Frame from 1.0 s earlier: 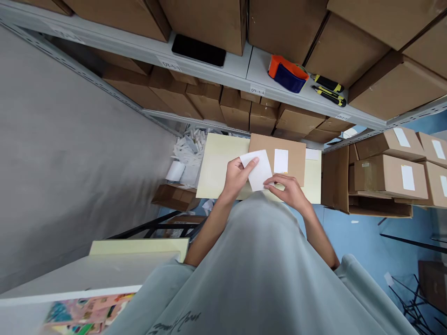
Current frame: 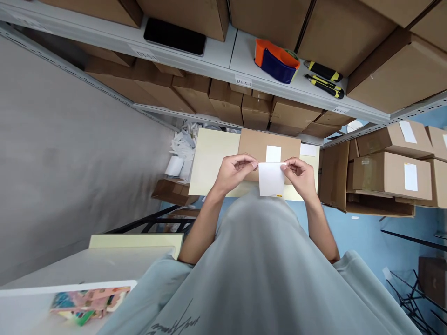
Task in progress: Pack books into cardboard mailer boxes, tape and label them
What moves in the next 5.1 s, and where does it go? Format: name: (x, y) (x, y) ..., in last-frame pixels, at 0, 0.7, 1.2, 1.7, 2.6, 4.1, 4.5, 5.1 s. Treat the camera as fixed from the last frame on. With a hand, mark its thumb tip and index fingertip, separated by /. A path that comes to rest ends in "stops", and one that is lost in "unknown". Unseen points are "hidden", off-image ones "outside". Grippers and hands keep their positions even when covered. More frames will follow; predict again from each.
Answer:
white shipping label: (271, 179) (283, 177) (278, 177) (264, 177) (263, 174) (287, 165) (287, 169) (296, 163)
left hand: (259, 164)/(257, 168) (268, 173)/(264, 176) (269, 178)/(265, 180) (264, 176)/(261, 177) unknown
right hand: (280, 165)/(283, 169) (284, 162)/(285, 156) (275, 161)/(274, 156) (261, 175)/(263, 176) (267, 176)/(270, 180) (292, 184)/(289, 180) (295, 173)/(292, 176) (300, 175)/(297, 177)

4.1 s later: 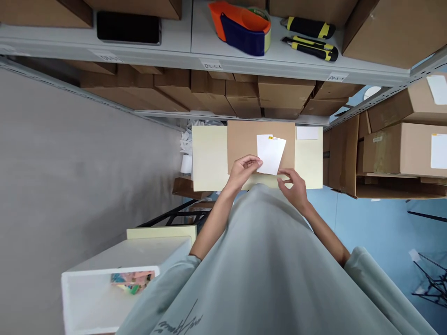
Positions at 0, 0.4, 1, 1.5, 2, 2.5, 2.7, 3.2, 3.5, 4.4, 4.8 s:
white shipping label: (271, 155) (273, 160) (284, 152) (256, 173) (263, 154) (265, 147) stops
left hand: (264, 162)/(261, 164) (267, 168)/(263, 169) (262, 170)/(260, 165) (252, 171)/(252, 169) (257, 154)/(256, 157) (256, 147)/(257, 149) (256, 147)/(257, 149) (256, 146)/(258, 148) (257, 147)/(258, 149) (257, 148)/(260, 149) (260, 150)/(260, 148)
right hand: (279, 177)/(277, 172) (281, 164)/(282, 166) (289, 165)/(287, 167) (265, 180)/(263, 182) (272, 157)/(274, 159) (273, 148)/(274, 151) (273, 148)/(274, 151) (273, 149)/(274, 151) (273, 150)/(274, 152) (273, 150)/(274, 153) (271, 154)/(274, 153)

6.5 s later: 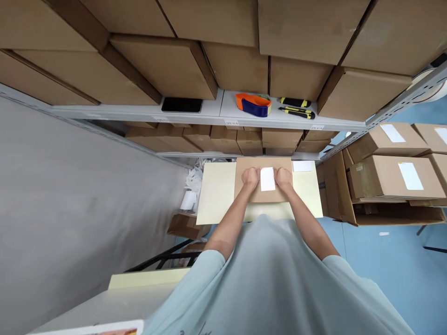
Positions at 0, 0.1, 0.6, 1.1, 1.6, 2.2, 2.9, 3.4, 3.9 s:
white shipping label: (267, 179) (267, 180) (265, 179) (267, 180) (266, 178) (264, 178) (341, 206) (427, 312) outside
taped cardboard mailer box: (263, 180) (263, 180) (263, 180) (262, 180) (259, 180) (254, 182) (334, 233) outside outside
left hand: (261, 169)/(259, 176) (262, 178)/(261, 179) (264, 177)/(264, 168) (249, 196)/(238, 185) (240, 193)/(239, 188) (236, 195)/(237, 189) (282, 218)/(278, 194) (384, 307)/(371, 270) (404, 279)/(392, 254)
right hand: (274, 169)/(278, 175) (274, 178)/(276, 176) (268, 177)/(266, 168) (288, 193)/(297, 184) (285, 195)/(286, 189) (285, 195)/(284, 191) (349, 280)/(361, 260) outside outside

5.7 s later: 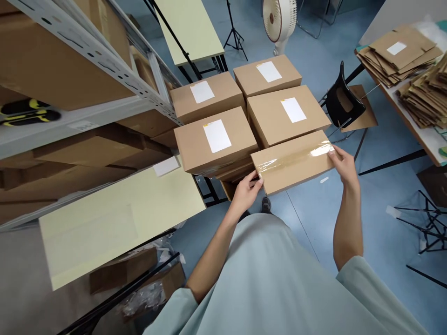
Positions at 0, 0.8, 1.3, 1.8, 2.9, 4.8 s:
taped cardboard mailer box: (293, 162) (302, 154) (306, 154) (308, 163) stops
right hand: (328, 151)/(327, 145) (341, 140)/(338, 137) (348, 142)/(350, 138) (271, 182)/(270, 167) outside outside

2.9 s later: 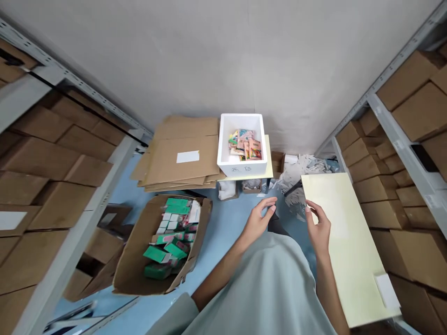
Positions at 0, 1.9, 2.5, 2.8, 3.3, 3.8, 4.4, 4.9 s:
pink illustrated book: (244, 140) (239, 103) (303, 149) (333, 184) (379, 222) (386, 213) (383, 184) (386, 186)
left hand: (274, 206)/(277, 199) (232, 124)/(237, 131) (292, 157)/(294, 165) (321, 184)/(317, 187) (355, 210)/(346, 208) (370, 211)/(362, 211) (366, 186)/(363, 190) (369, 184)/(362, 189)
right hand: (307, 208)/(305, 202) (256, 119)/(255, 126) (307, 166)/(307, 170) (336, 196)/(330, 197) (372, 232)/(362, 227) (378, 237)/(375, 240) (372, 199)/(366, 200) (376, 204)/(373, 208)

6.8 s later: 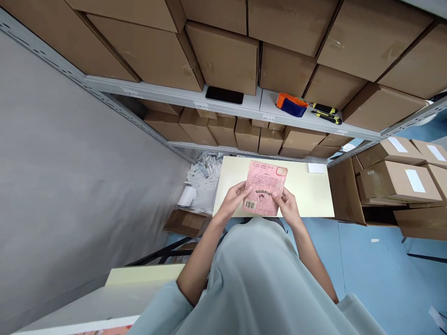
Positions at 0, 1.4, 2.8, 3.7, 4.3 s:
pink illustrated book: (265, 188) (263, 183) (257, 186) (233, 171) (234, 171)
translucent white wrapping sheet: (261, 225) (261, 225) (261, 225) (261, 225) (248, 179)
left hand: (254, 188)/(256, 183) (247, 186)/(248, 183) (238, 180)/(244, 184) (221, 176)/(221, 173) (217, 192)/(217, 192)
right hand: (274, 192)/(269, 187) (270, 186)/(269, 182) (273, 183)/(267, 191) (242, 171)/(239, 171) (280, 194)/(281, 195)

